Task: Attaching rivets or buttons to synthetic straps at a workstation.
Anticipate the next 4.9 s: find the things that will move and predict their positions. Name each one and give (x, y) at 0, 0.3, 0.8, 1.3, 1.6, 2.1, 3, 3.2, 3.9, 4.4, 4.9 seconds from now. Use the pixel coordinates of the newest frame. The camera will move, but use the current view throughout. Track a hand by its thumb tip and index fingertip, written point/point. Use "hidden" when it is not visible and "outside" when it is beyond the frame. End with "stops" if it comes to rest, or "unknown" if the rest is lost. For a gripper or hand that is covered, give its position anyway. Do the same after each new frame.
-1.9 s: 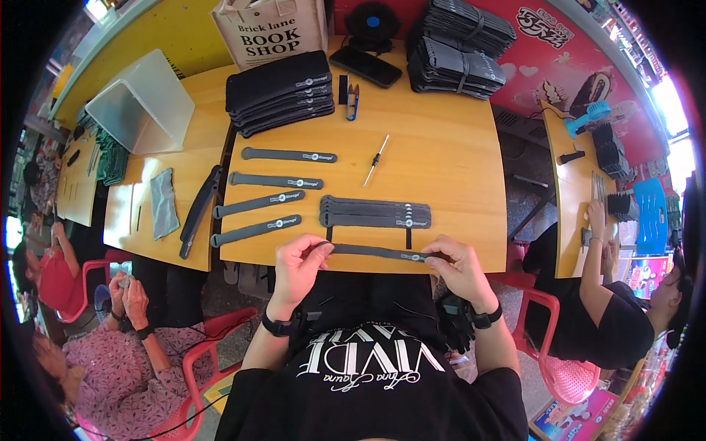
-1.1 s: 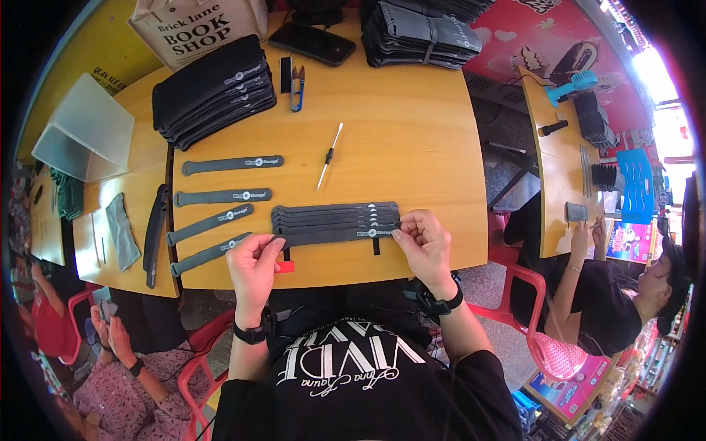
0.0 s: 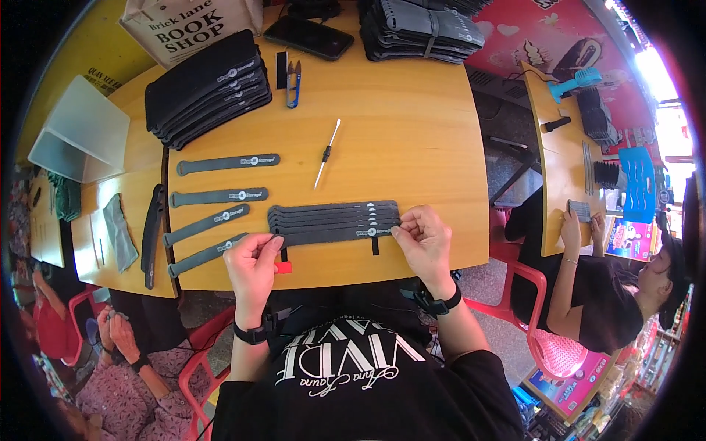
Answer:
grey strap with white logo: (208, 254) (208, 254) (208, 254) (208, 254) (208, 254) (208, 254) (208, 254) (208, 254) (335, 270) (335, 245) (335, 239)
left hand: (278, 240)/(276, 241) (281, 238)/(277, 240) (285, 237)/(277, 242) (287, 236)/(278, 241) (283, 234)/(275, 241) (278, 228)/(271, 238) (289, 261)/(289, 244) (236, 251)/(231, 237) (297, 281)/(297, 278) (277, 251)/(273, 239) (277, 245)/(267, 234)
right hand: (397, 228)/(404, 220) (398, 227)/(404, 221) (400, 225)/(407, 219) (402, 224)/(409, 220) (400, 223)/(407, 219) (400, 218)/(405, 215) (386, 260)/(399, 226) (392, 254)/(400, 228) (372, 271)/(370, 268) (398, 243)/(398, 236) (400, 234)/(405, 227)

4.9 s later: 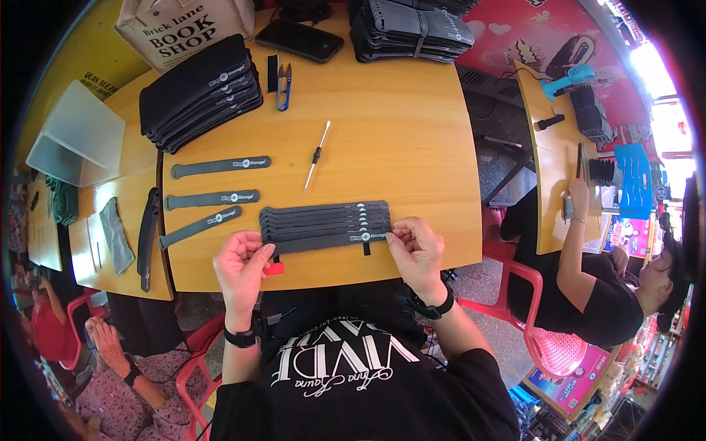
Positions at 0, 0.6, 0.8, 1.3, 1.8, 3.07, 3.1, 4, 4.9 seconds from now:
grey strap with white logo: (200, 225) (200, 225) (200, 225) (200, 225) (200, 225) (200, 225) (200, 225) (326, 292) (329, 244)
left hand: (269, 246)/(260, 235) (271, 245)/(260, 236) (271, 245)/(260, 237) (277, 243)/(265, 238) (277, 241)/(263, 237) (259, 249)/(256, 234) (246, 242)/(242, 227) (305, 299)/(302, 297) (271, 247)/(260, 239)
right hand: (391, 234)/(396, 227) (390, 232)/(396, 229) (390, 232)/(397, 228) (395, 231)/(399, 227) (395, 232)/(400, 228) (389, 260)/(399, 233) (392, 258)/(402, 232) (363, 290)/(364, 285) (390, 239)/(396, 238)

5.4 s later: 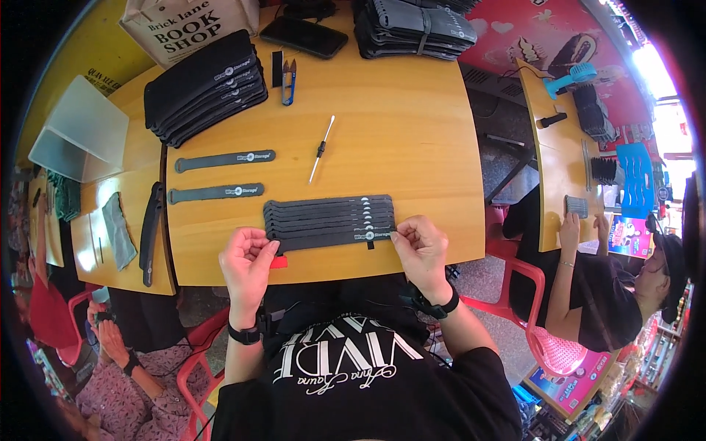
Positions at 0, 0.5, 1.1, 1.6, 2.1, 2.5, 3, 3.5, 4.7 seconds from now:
grey strap with white logo: (215, 192) (215, 192) (215, 192) (215, 192) (215, 192) (215, 192) (215, 192) (246, 271) (332, 242)
left hand: (274, 242)/(264, 235) (274, 241)/(263, 234) (275, 240)/(264, 234) (279, 239)/(268, 237) (280, 238)/(267, 238) (274, 237)/(261, 235) (228, 198)/(228, 181) (276, 265)/(280, 260) (274, 244)/(277, 250)
right hand: (395, 232)/(401, 232) (395, 231)/(401, 231) (395, 229)/(402, 229) (399, 229)/(405, 229) (399, 229)/(406, 230) (395, 226)/(402, 230) (399, 220)/(406, 225) (368, 270)/(375, 259) (397, 233)/(402, 227)

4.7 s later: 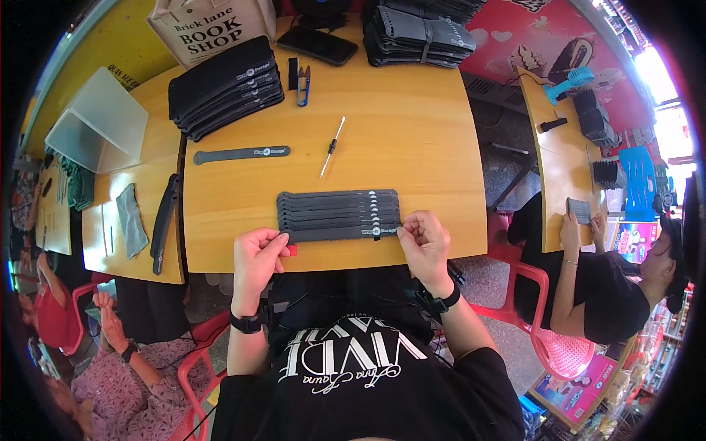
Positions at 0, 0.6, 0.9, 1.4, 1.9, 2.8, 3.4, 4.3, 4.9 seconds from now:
grey strap with white logo: (242, 153) (242, 153) (242, 153) (242, 153) (242, 153) (242, 153) (242, 153) (348, 263) (344, 243)
left hand: (285, 235)/(287, 242) (286, 236)/(286, 242) (285, 235)/(286, 242) (290, 236)/(289, 241) (290, 234)/(289, 240) (280, 235)/(277, 235) (244, 160)/(249, 146) (308, 272)/(307, 268) (291, 243)/(293, 245)

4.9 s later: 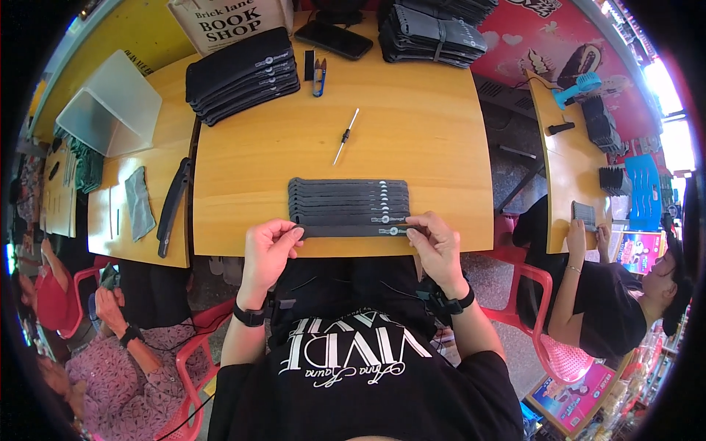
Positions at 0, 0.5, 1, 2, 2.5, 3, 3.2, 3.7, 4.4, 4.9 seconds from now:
left hand: (300, 230)/(302, 232) (298, 226)/(298, 230) (297, 225)/(296, 229) (296, 225)/(296, 229) (293, 226)/(293, 230) (295, 226)/(295, 230) (296, 226)/(294, 231) (299, 226)/(292, 233) (336, 255)/(310, 208) (353, 263)/(330, 204)
right hand: (407, 232)/(409, 227) (405, 225)/(409, 222) (406, 224)/(409, 221) (408, 223)/(410, 221) (408, 222)/(410, 218) (409, 225)/(409, 224) (409, 225)/(410, 224) (412, 225)/(413, 224) (378, 233)/(386, 207) (354, 255)/(366, 208)

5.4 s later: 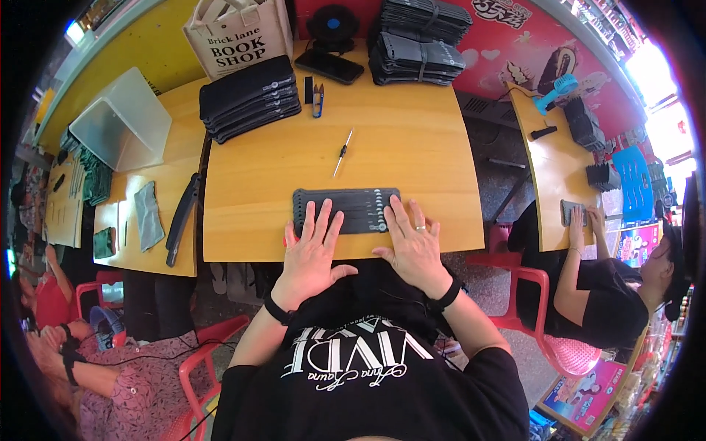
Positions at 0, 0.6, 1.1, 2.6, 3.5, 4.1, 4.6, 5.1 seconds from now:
sheet of overlapping grey straps: (346, 211) (346, 213) (348, 214) (263, 121) (244, 90) stops
left hand: (353, 272)/(337, 216) (309, 206)/(294, 206) (305, 201)/(298, 206) (210, 128)/(209, 131) (205, 102)/(205, 107) (206, 101)/(204, 108) (209, 105)/(206, 111) (244, 99)/(231, 80)
right hand: (377, 249)/(391, 214) (391, 217)/(402, 198) (388, 217)/(398, 200) (330, 121)/(323, 118) (280, 73)/(286, 64) (280, 77)/(288, 68) (281, 78)/(288, 65) (282, 81)/(288, 60)

